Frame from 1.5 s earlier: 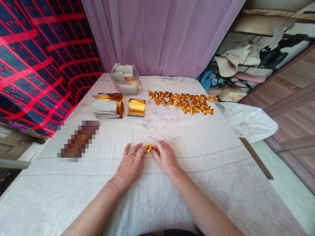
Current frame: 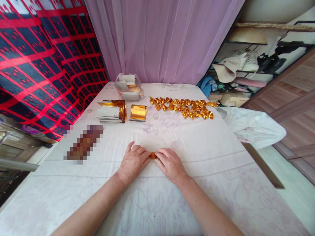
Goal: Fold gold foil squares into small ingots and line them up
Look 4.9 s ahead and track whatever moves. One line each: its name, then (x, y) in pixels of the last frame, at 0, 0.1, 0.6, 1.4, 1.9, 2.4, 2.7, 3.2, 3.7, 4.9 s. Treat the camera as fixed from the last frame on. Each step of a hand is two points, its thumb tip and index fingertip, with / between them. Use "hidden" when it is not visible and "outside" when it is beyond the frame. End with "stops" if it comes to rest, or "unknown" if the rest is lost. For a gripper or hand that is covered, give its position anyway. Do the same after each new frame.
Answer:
left hand: (149, 157)/(150, 155) (150, 156)/(150, 156) (149, 154)/(150, 155) (148, 152)/(145, 156) (147, 151)/(145, 153) (147, 152)/(145, 154) (147, 153)/(147, 152) (148, 152)/(152, 149) (147, 153)/(152, 148) (146, 153)/(147, 152)
right hand: (157, 159)/(154, 156) (156, 160)/(154, 157) (158, 154)/(156, 155) (159, 151)/(159, 155) (159, 150)/(159, 153) (159, 150)/(159, 154) (159, 150)/(158, 152) (155, 152)/(158, 152) (164, 152)/(161, 154) (158, 152)/(156, 153)

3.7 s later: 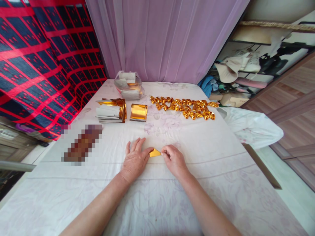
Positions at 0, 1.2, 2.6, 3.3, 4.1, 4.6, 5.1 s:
left hand: (148, 153)/(152, 149) (146, 154)/(147, 153) (145, 151)/(152, 148) (149, 152)/(156, 150) (150, 151)/(157, 150) (151, 150)/(154, 151) (148, 152)/(150, 152)
right hand: (165, 152)/(162, 154) (159, 153)/(157, 154) (161, 153)/(155, 147) (167, 154)/(161, 149) (165, 154)/(158, 150) (165, 153)/(159, 152) (161, 157)/(157, 159)

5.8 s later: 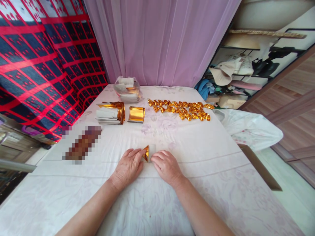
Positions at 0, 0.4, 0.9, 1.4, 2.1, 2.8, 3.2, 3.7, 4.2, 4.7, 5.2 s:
left hand: (139, 162)/(147, 151) (142, 163)/(149, 157) (145, 162)/(148, 157) (144, 168)/(147, 162) stops

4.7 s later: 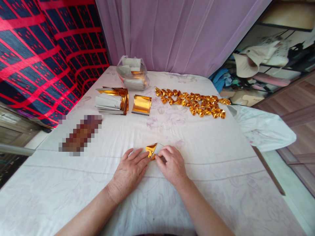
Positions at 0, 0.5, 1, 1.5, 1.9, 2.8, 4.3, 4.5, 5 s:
left hand: (146, 165)/(152, 158) (146, 166)/(153, 158) (146, 166)/(153, 159) (146, 166)/(153, 159) (145, 167)/(152, 160) (145, 167)/(152, 160) (144, 164)/(148, 164) (145, 164)/(149, 163) (145, 162)/(147, 161)
right hand: (158, 155)/(159, 159) (158, 155)/(159, 159) (158, 155)/(159, 158) (158, 154)/(159, 158) (158, 154)/(159, 158) (162, 154)/(159, 156) (160, 155)/(157, 156) (157, 156)/(157, 155) (169, 155)/(162, 153)

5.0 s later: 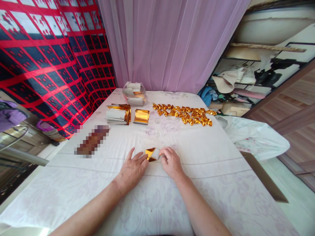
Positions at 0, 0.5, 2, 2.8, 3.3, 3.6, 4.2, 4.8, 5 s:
left hand: (144, 164)/(147, 163) (150, 161)/(150, 158) (147, 164)/(150, 162) (145, 167)/(153, 161) (147, 169)/(153, 161) stops
right hand: (166, 158)/(159, 156) (166, 157)/(160, 152) (154, 162)/(153, 163) (157, 159)/(157, 162) (161, 160)/(157, 160) (160, 163)/(153, 160) stops

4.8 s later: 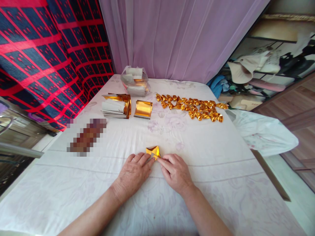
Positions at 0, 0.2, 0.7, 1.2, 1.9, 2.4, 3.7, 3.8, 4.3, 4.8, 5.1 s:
left hand: (150, 169)/(155, 159) (150, 168)/(155, 158) (150, 168)/(155, 158) (150, 168)/(156, 160) (150, 168)/(155, 160) (150, 168)/(155, 160) (147, 169)/(152, 162) (147, 169)/(152, 162) (148, 167)/(152, 161) (147, 165)/(151, 160) (141, 157)/(147, 152)

